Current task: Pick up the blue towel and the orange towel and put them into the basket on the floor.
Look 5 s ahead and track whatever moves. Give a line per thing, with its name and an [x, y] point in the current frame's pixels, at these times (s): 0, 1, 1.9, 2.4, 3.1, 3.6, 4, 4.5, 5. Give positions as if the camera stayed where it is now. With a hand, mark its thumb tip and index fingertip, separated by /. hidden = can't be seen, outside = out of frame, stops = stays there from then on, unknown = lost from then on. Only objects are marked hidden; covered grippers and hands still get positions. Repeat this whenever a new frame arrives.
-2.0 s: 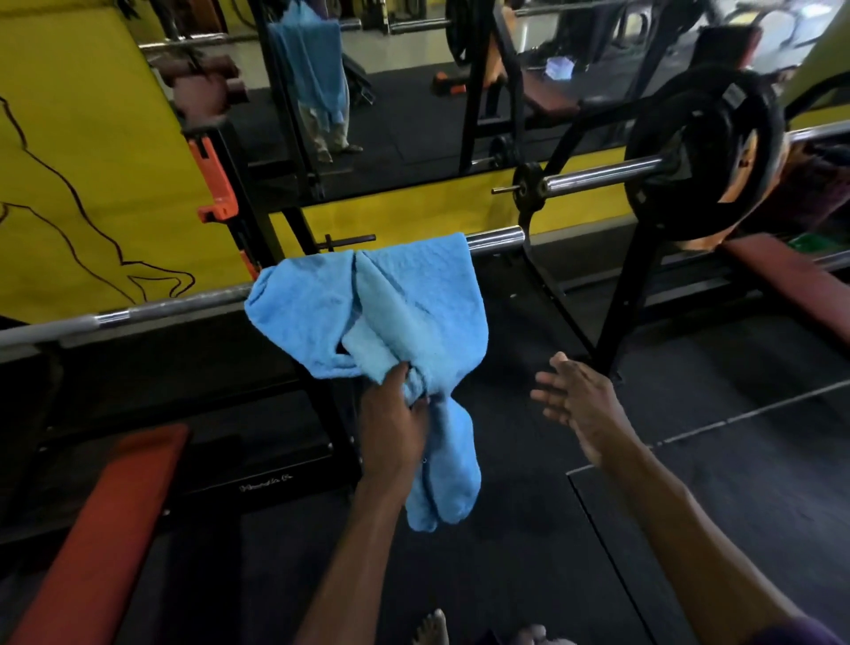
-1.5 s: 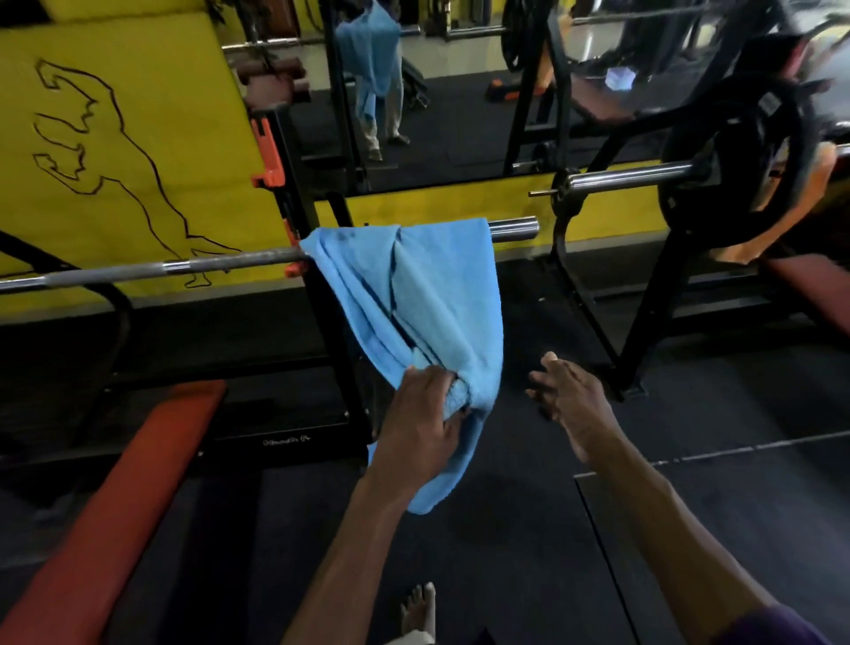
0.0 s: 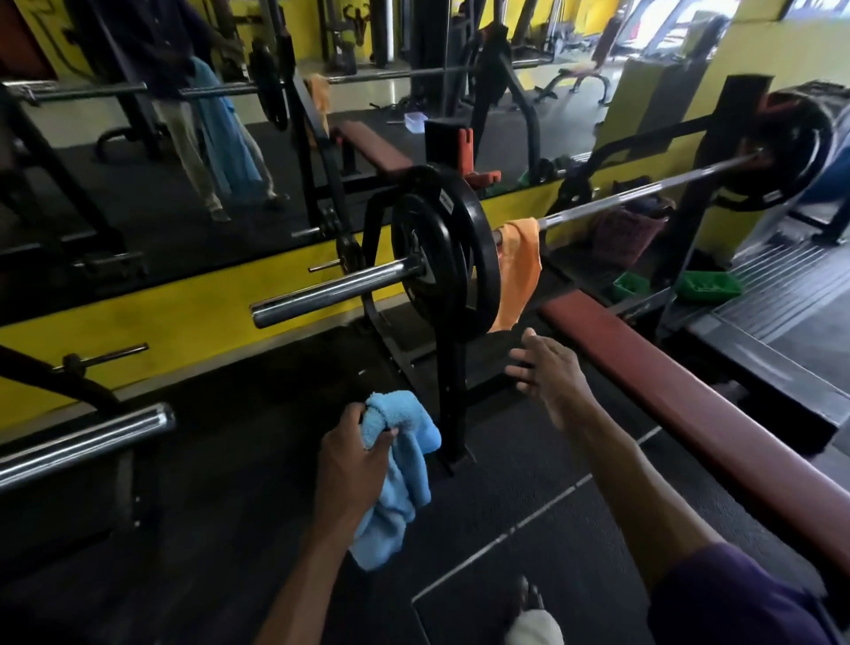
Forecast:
light blue towel: [394, 472] [456, 353] outside hidden hidden hidden hidden hidden hidden
orange towel: [517, 270] [505, 255] [390, 519] outside hidden hidden hidden hidden hidden
left hand: [389, 428]/[382, 418] [423, 337]/[416, 330] outside unknown
right hand: [527, 329]/[517, 340] [509, 230]/[526, 241] [367, 533]/[366, 510] outside unknown

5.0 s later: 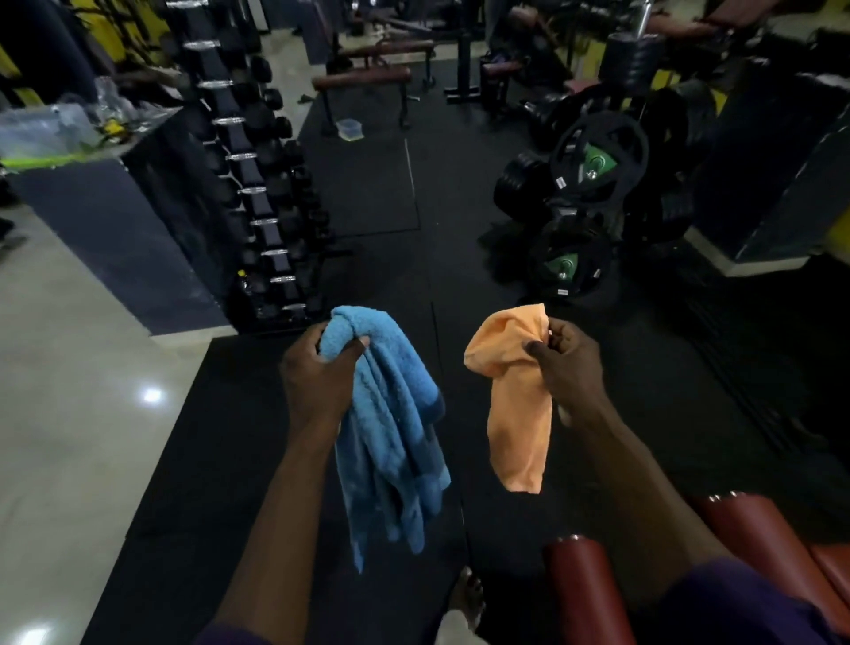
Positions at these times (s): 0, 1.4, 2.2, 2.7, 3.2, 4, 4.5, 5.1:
light blue towel: [388, 426] [413, 105] [415, 63] [417, 48] [420, 38] [427, 23] [429, 23] [437, 16]
orange towel: [515, 388] [455, 118] [450, 74] [452, 57] [449, 48] [451, 31] [452, 29] [458, 22]
left hand: [365, 334]/[353, 321] [409, 76]/[407, 72] [411, 46]/[410, 43] [412, 29]/[411, 26] [417, 24]/[415, 19] [424, 11]/[422, 8] [427, 9]/[425, 7] [436, 3]/[436, 2]
right hand: [525, 339]/[535, 319] [461, 97]/[464, 92] [454, 58]/[458, 53] [455, 41]/[459, 39] [452, 35]/[455, 33] [454, 20]/[456, 19] [455, 18]/[457, 18] [461, 11]/[464, 12]

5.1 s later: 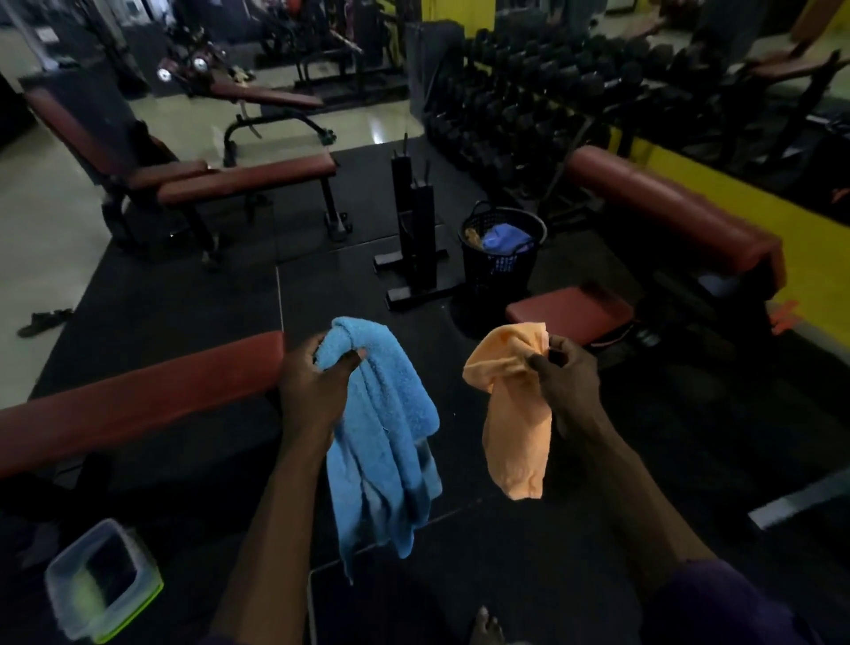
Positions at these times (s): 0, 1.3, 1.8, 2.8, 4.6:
light blue towel: [381, 436] [443, 153] [485, 115] [495, 205] [497, 228]
orange towel: [513, 403] [496, 184] [507, 169] [518, 171] [487, 228]
left hand: [362, 336]/[353, 324] [442, 93]/[440, 84] [485, 46]/[484, 42] [484, 170]/[481, 174] [467, 205]/[469, 208]
right hand: [524, 340]/[534, 327] [508, 163]/[516, 161] [521, 150]/[529, 148] [528, 159]/[534, 159] [480, 232]/[485, 233]

